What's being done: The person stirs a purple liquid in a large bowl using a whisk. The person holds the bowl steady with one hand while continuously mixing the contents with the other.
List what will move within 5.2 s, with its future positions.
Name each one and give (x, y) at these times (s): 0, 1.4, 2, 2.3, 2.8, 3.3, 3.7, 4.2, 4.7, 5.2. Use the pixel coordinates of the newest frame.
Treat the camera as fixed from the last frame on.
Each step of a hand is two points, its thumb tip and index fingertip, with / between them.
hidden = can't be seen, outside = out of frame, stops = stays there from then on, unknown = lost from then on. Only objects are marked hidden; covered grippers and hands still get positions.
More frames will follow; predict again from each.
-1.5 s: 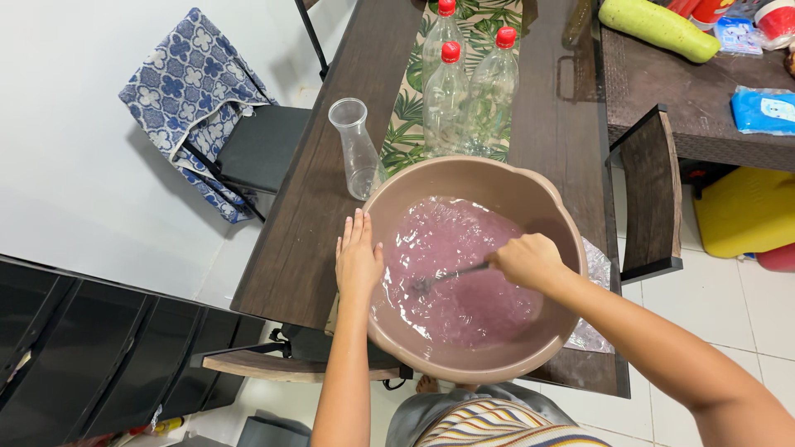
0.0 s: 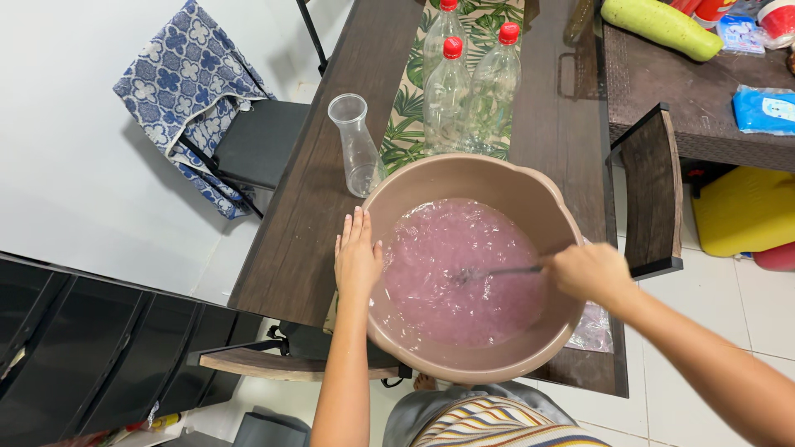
dark-handled whisk: (499, 272) (507, 247) (507, 244) (460, 267) (457, 257) (481, 229) (498, 305) (451, 259) (506, 224) (517, 293)
right hand: (549, 271)/(542, 273) (549, 250)/(552, 255) (547, 244)/(550, 249) (511, 272)/(498, 271) (496, 260)/(501, 266) (512, 233)/(524, 244) (545, 302)/(546, 301) (495, 267)/(498, 271) (538, 228)/(545, 235) (565, 293)/(554, 287)

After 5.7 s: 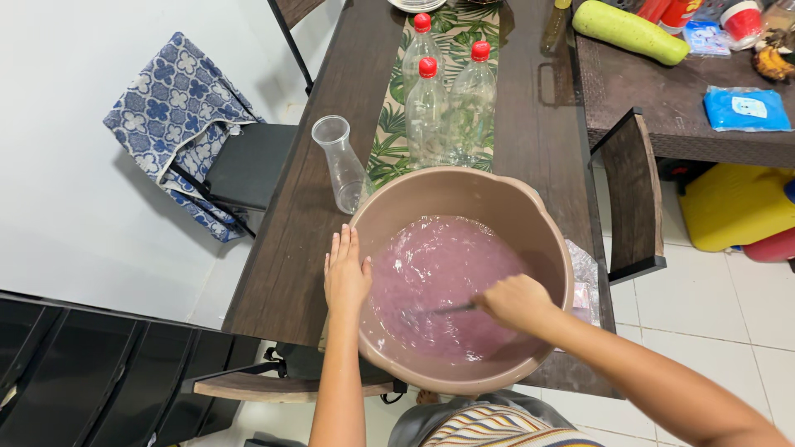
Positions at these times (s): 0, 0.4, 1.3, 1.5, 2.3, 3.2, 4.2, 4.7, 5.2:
dark-handled whisk: (447, 309) (499, 230) (487, 232) (463, 257) (454, 246) (446, 267) (475, 240) (452, 290) (501, 288)
right hand: (484, 305)/(484, 306) (534, 232)/(537, 236) (522, 233)/(520, 233) (502, 262)/(496, 262) (491, 245)/(487, 243) (485, 264)/(471, 262) (505, 243)/(508, 247) (491, 282)/(487, 280) (534, 277)/(538, 276)

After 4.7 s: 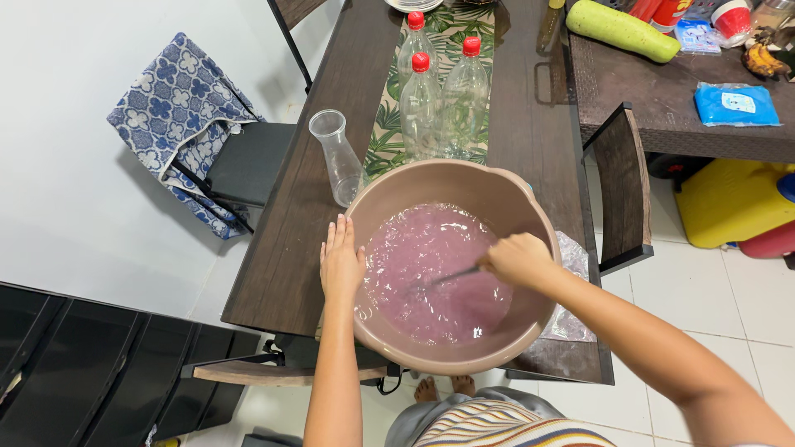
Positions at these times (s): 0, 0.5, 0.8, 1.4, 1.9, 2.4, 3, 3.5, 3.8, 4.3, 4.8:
dark-handled whisk: (447, 277) (495, 274) (435, 257) (475, 290) (477, 233) (465, 261) (444, 293) (460, 221) (424, 281) (477, 229) (453, 299)
right hand: (485, 269)/(482, 267) (528, 263)/(532, 262) (472, 244)/(468, 245) (512, 280)/(505, 278) (511, 238)/(512, 238) (501, 258)/(498, 256) (480, 285)/(477, 284) (491, 219)/(495, 220) (470, 275)/(455, 272) (510, 217)/(514, 215) (485, 288)/(481, 287)

